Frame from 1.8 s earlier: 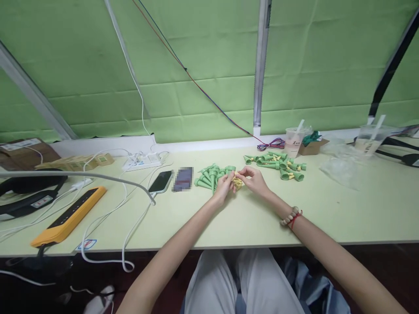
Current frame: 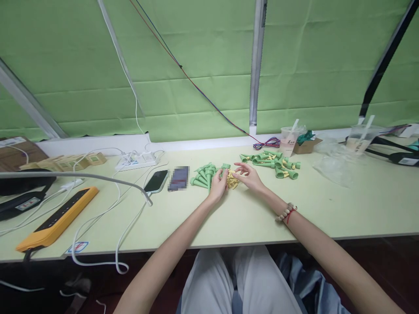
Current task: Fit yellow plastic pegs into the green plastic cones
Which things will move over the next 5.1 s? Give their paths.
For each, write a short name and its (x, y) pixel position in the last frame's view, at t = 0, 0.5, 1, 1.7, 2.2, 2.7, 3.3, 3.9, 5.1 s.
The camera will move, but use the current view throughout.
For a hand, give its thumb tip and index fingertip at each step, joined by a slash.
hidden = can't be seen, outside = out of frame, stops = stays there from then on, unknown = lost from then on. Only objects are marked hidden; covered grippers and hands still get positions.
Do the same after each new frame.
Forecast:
right hand: (233, 174)/(234, 165) (232, 173)/(232, 169) (234, 173)/(234, 170) (231, 176)/(233, 175) (234, 173)/(234, 173) (233, 176)/(237, 178) (233, 176)/(238, 178) (232, 173)/(230, 173) (231, 176)/(234, 175)

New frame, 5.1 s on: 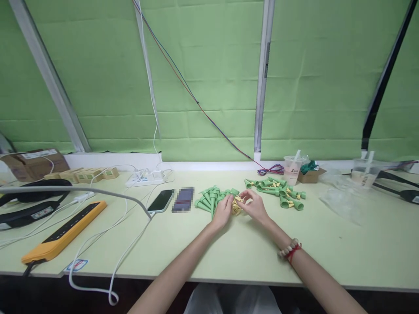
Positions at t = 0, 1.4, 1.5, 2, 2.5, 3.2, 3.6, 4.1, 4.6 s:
left hand: (233, 196)/(234, 205) (234, 196)/(236, 200) (235, 196)/(237, 202) (234, 196)/(236, 194) (233, 195)/(236, 195) (236, 197)/(237, 194) (238, 196)/(239, 203) (235, 195)/(237, 193) (233, 195)/(236, 194)

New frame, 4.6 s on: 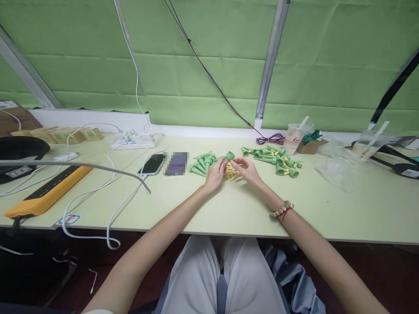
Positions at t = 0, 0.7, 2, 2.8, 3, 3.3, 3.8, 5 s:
left hand: (226, 162)/(229, 161) (228, 163)/(231, 159) (230, 164)/(232, 160) (227, 161)/(229, 157) (229, 162)/(230, 158) (228, 162)/(230, 160) (228, 163)/(229, 160) (209, 160)/(210, 158)
right hand: (232, 163)/(233, 164) (232, 165)/(234, 167) (231, 168)/(238, 169) (232, 163)/(229, 167) (231, 166)/(232, 166) (233, 167)/(235, 168) (231, 167)/(237, 169) (261, 166)/(272, 157)

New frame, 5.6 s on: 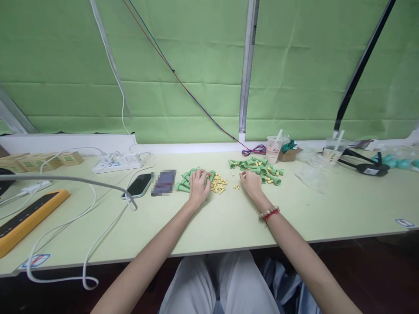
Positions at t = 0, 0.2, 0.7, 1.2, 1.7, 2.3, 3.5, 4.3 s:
green plastic cone: hidden hidden hidden hidden (236, 178) (228, 169) hidden hidden
left hand: (208, 179)/(211, 177) (208, 179)/(211, 177) (208, 179)/(212, 177) (209, 180)/(213, 178) (211, 182)/(216, 179) (220, 182)/(219, 172) unknown
right hand: (241, 176)/(242, 175) (232, 177)/(229, 177) (240, 179)/(245, 167) (241, 181)/(238, 174) (238, 181)/(236, 174) (232, 166)/(230, 170) (215, 180)/(216, 184) (214, 180)/(216, 184)

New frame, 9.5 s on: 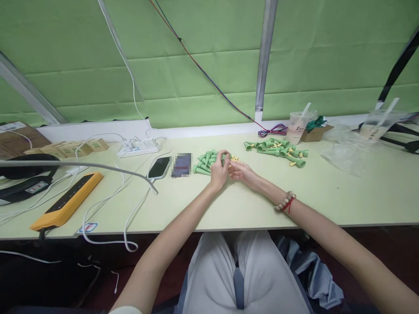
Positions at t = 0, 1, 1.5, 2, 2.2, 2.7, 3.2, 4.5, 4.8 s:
green plastic cone: (225, 159) (223, 158) (226, 163) (205, 259) (202, 244) (211, 203) (223, 173) (227, 161) (226, 156)
yellow plastic peg: hidden hidden hidden (221, 271) (211, 241) (212, 195) (229, 177) hidden hidden
left hand: (228, 156)/(229, 154) (227, 156)/(224, 152) (230, 164)/(229, 159) (207, 254)/(215, 233) (193, 224)/(211, 219) (211, 188)/(217, 188) (219, 163)/(229, 168) (233, 160)/(234, 160) (231, 153)/(232, 160)
right hand: (230, 163)/(229, 165) (230, 162)/(227, 160) (304, 274)/(303, 270) outside outside (371, 304)/(381, 313) (234, 177)/(233, 179) (228, 170)/(229, 172) (229, 166)/(232, 171)

